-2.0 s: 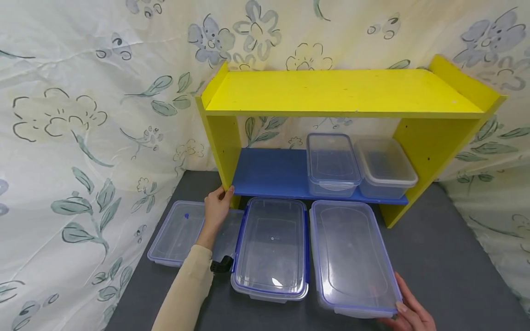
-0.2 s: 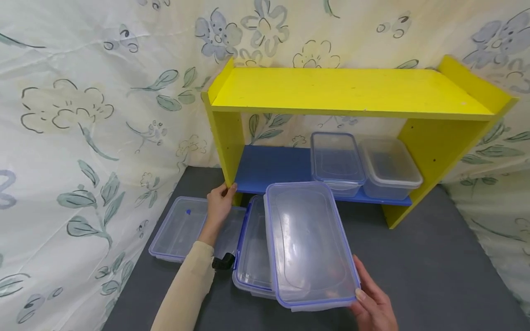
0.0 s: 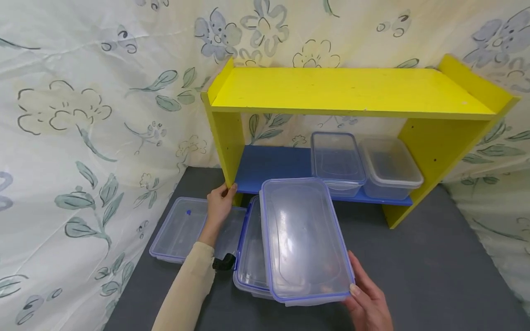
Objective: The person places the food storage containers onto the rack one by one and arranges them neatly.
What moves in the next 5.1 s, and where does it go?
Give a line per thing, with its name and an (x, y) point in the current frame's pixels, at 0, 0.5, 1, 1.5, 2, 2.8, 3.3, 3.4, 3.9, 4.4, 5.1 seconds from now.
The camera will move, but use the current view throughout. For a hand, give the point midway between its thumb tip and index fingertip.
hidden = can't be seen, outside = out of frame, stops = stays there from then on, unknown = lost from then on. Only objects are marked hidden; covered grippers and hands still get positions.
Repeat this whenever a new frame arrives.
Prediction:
clear container with light blue rimmed lid: (304, 240) (288, 228) (281, 218) (280, 207) (279, 199) (280, 189) (280, 181) (279, 180) (279, 174) (279, 167) (277, 167)
right hand: (352, 266) (333, 255) (323, 246) (319, 235) (316, 224) (315, 210) (314, 202) (314, 200) (313, 193) (313, 185) (281, 192)

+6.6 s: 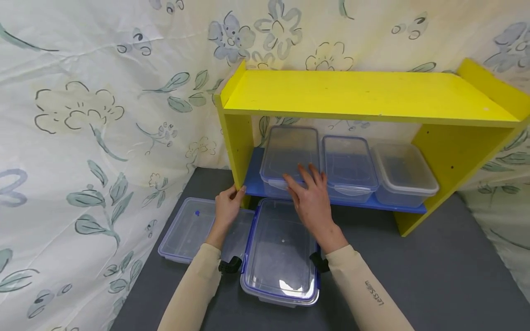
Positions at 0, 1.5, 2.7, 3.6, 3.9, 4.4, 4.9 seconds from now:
right hand: (288, 182) (305, 208) (317, 240) (317, 269) (316, 276) (319, 278) (320, 280)

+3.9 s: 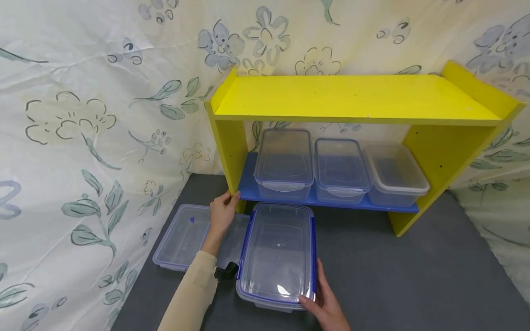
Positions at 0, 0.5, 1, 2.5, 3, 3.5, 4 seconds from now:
large clear container with dark blue clips: (277, 255) (279, 257) (281, 257) (298, 269) (304, 272) (315, 276) (328, 276)
right hand: (310, 278) (313, 280) (315, 282) (340, 297) (348, 302) (364, 311) (375, 297)

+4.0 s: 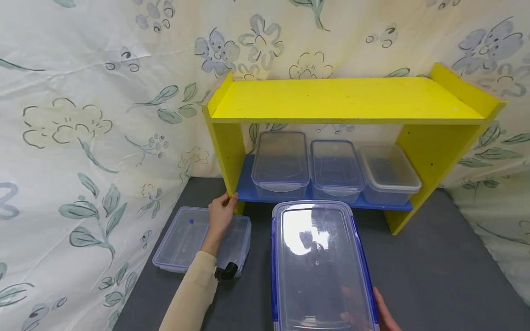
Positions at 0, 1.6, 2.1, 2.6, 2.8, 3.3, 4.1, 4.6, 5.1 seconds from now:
large clear container with dark blue clips: (320, 269) hidden hidden (401, 209) (409, 204) (425, 185) (435, 168) (445, 156) (454, 145)

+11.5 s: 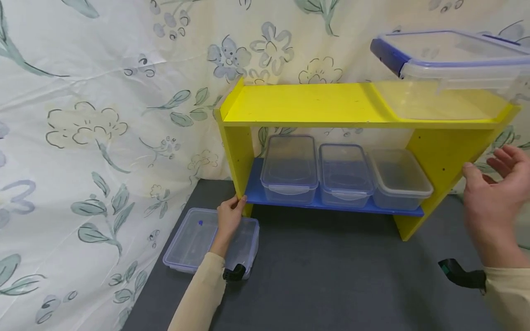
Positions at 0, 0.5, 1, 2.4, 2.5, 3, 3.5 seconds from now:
left hand: (248, 197) (248, 198) (246, 198) (202, 221) (192, 227) (167, 243) (165, 254)
right hand: (494, 153) (444, 189) (428, 210) stops

